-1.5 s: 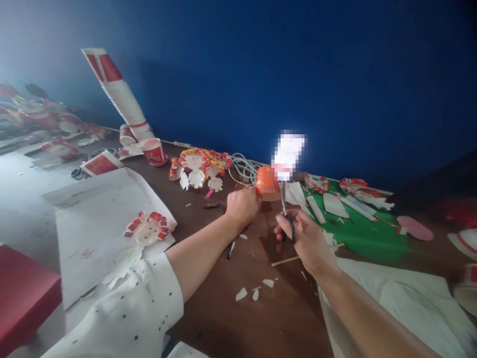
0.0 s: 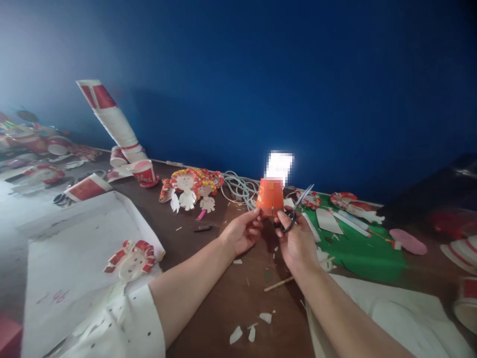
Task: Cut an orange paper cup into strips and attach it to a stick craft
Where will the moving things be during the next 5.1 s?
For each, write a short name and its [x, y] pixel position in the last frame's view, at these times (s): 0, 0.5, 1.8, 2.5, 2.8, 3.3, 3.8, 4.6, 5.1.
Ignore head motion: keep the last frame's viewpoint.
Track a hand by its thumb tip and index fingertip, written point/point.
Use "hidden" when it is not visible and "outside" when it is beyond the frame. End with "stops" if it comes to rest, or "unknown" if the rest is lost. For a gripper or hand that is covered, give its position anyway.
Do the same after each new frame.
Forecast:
orange paper cup: [270, 197] [260, 191] [269, 186] [269, 189] [270, 190] [270, 190] [273, 191] [276, 193] [277, 194]
black-handled scissors: [294, 209] [280, 218] [269, 223] [272, 224] [272, 225] [272, 224] [275, 221] [280, 214] [283, 213]
left hand: [258, 211]/[260, 212] [251, 204]/[250, 205] [262, 197]/[261, 203] [263, 202]/[264, 205] [263, 202]/[264, 206] [263, 203]/[266, 206] [268, 203]/[270, 209] [271, 205]/[275, 211] [273, 207]/[278, 213]
right hand: [280, 212]/[285, 208] [269, 219]/[271, 216] [260, 230]/[262, 222] [263, 226]/[264, 219] [265, 225]/[264, 219] [265, 225]/[266, 222] [267, 221]/[273, 219] [272, 217]/[278, 216] [274, 215]/[280, 216]

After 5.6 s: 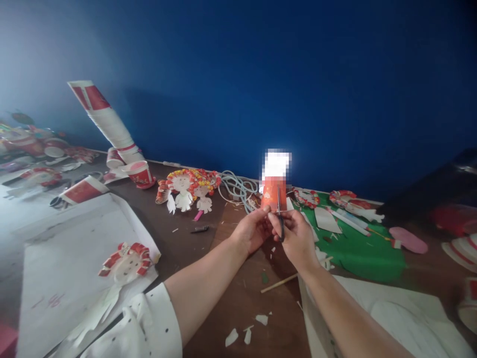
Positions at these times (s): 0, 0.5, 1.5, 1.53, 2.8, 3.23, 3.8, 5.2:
orange paper cup: [274, 194] [263, 188] [266, 190] [267, 190] hidden [271, 198] stops
black-handled scissors: [279, 213] [266, 225] [270, 224] [270, 224] [270, 223] [275, 219] [277, 218] [279, 217]
left hand: [269, 207]/[273, 213] [261, 201]/[260, 208] [265, 204]/[264, 211] [265, 204]/[264, 211] unknown
right hand: [271, 215]/[277, 216] [256, 232]/[264, 224] [262, 230]/[266, 224] [262, 230]/[266, 224] [261, 227]/[267, 225] [265, 221]/[271, 218] [267, 221]/[273, 221] [268, 217]/[275, 222]

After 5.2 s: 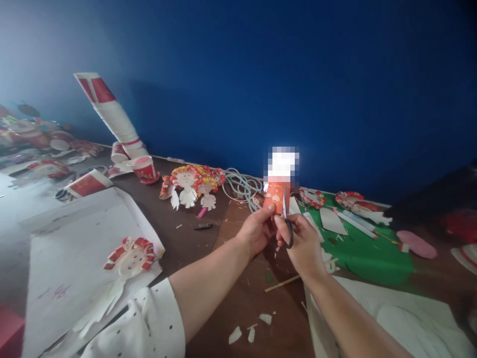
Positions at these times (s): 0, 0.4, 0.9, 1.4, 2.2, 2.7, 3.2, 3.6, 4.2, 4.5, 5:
orange paper cup: [277, 196] [277, 196] [274, 196] [269, 189] [272, 190] [272, 190] [273, 191] [278, 195] [280, 197] stops
black-handled scissors: [285, 217] [284, 217] [279, 222] [266, 228] [273, 226] [274, 225] [275, 223] [280, 220] [280, 221] [280, 221] [284, 218]
left hand: [274, 203]/[281, 219] [265, 200]/[267, 212] [263, 201]/[264, 213] [260, 197]/[259, 207] [265, 200]/[265, 208] [266, 201]/[266, 208] [266, 201]/[267, 210] [270, 204]/[272, 216] [271, 205]/[275, 217] [271, 205]/[273, 218] [276, 206]/[275, 215]
right hand: [275, 216]/[281, 221] [275, 217]/[281, 221] [267, 223]/[275, 221] [257, 234]/[265, 230] [262, 230]/[270, 223] [264, 230]/[270, 225] [266, 229]/[270, 227] [268, 224]/[274, 224] [270, 224]/[274, 224] [268, 225]/[275, 226] [273, 219]/[279, 219]

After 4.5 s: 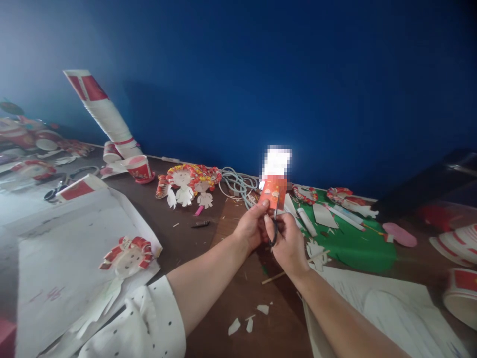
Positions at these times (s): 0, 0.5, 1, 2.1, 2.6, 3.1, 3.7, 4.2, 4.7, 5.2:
orange paper cup: [274, 193] [276, 194] [276, 194] [271, 193] [272, 193] [272, 193] [265, 188] stops
black-handled scissors: [275, 216] [279, 213] [281, 213] [284, 211] [284, 212] [281, 213] [271, 223] stops
left hand: [266, 201]/[268, 214] [271, 202]/[270, 211] [271, 201]/[272, 214] [268, 200]/[267, 206] [267, 202]/[268, 206] [267, 200]/[267, 210] [258, 197]/[261, 205] stops
right hand: [264, 220]/[271, 221] [268, 214]/[274, 214] [270, 213]/[276, 217] [278, 210]/[279, 220] [277, 210]/[280, 220] [275, 212]/[274, 220] [259, 227]/[265, 222] [261, 226]/[267, 223] stops

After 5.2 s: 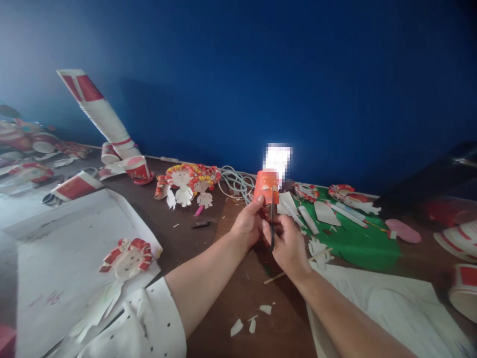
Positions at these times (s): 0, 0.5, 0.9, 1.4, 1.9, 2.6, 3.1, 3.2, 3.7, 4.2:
orange paper cup: [267, 187] [271, 190] [275, 192] [275, 193] [274, 192] [267, 187] [269, 189] [269, 189] [269, 189] [273, 191]
black-handled scissors: [272, 218] [277, 214] [280, 211] [283, 212] [284, 211] [270, 219] [271, 218] [271, 219] [272, 219] [276, 216]
left hand: [262, 197]/[264, 203] [267, 199]/[273, 209] [269, 200]/[273, 212] [271, 200]/[276, 215] [265, 198]/[269, 208] [261, 196]/[263, 203] [263, 197]/[265, 205] [262, 197]/[264, 205] [263, 197]/[264, 205] [269, 201]/[272, 206]
right hand: [263, 225]/[267, 222] [266, 219]/[272, 218] [269, 213]/[274, 215] [273, 209]/[278, 217] [275, 210]/[280, 219] [260, 226]/[267, 220] [262, 226]/[267, 220] [262, 226]/[267, 219] [263, 225]/[267, 222] [265, 219]/[270, 219]

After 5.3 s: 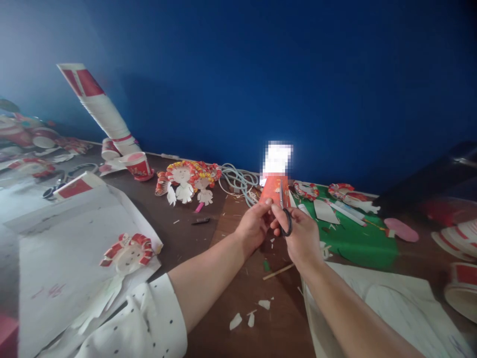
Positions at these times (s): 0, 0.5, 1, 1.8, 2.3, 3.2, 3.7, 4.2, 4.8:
orange paper cup: [275, 191] [271, 190] [270, 190] [269, 191] [271, 190] [272, 190] [274, 188] [264, 184] [265, 184]
black-handled scissors: [284, 208] [285, 205] [285, 205] [286, 205] [287, 206] [287, 205] [285, 209] [271, 218] [271, 216]
left hand: [272, 199]/[275, 210] [273, 200]/[271, 207] [272, 199]/[273, 205] [273, 199]/[272, 204] [273, 199]/[274, 204] [263, 194]/[265, 200] [265, 196]/[264, 203] [258, 190]/[258, 199] [260, 191]/[259, 202]
right hand: [274, 206]/[276, 218] [280, 201]/[273, 205] [280, 200]/[278, 211] [288, 197]/[284, 207] [284, 200]/[281, 210] [283, 203]/[285, 214] [274, 208]/[279, 210] [258, 225]/[265, 221] [261, 224]/[262, 219]

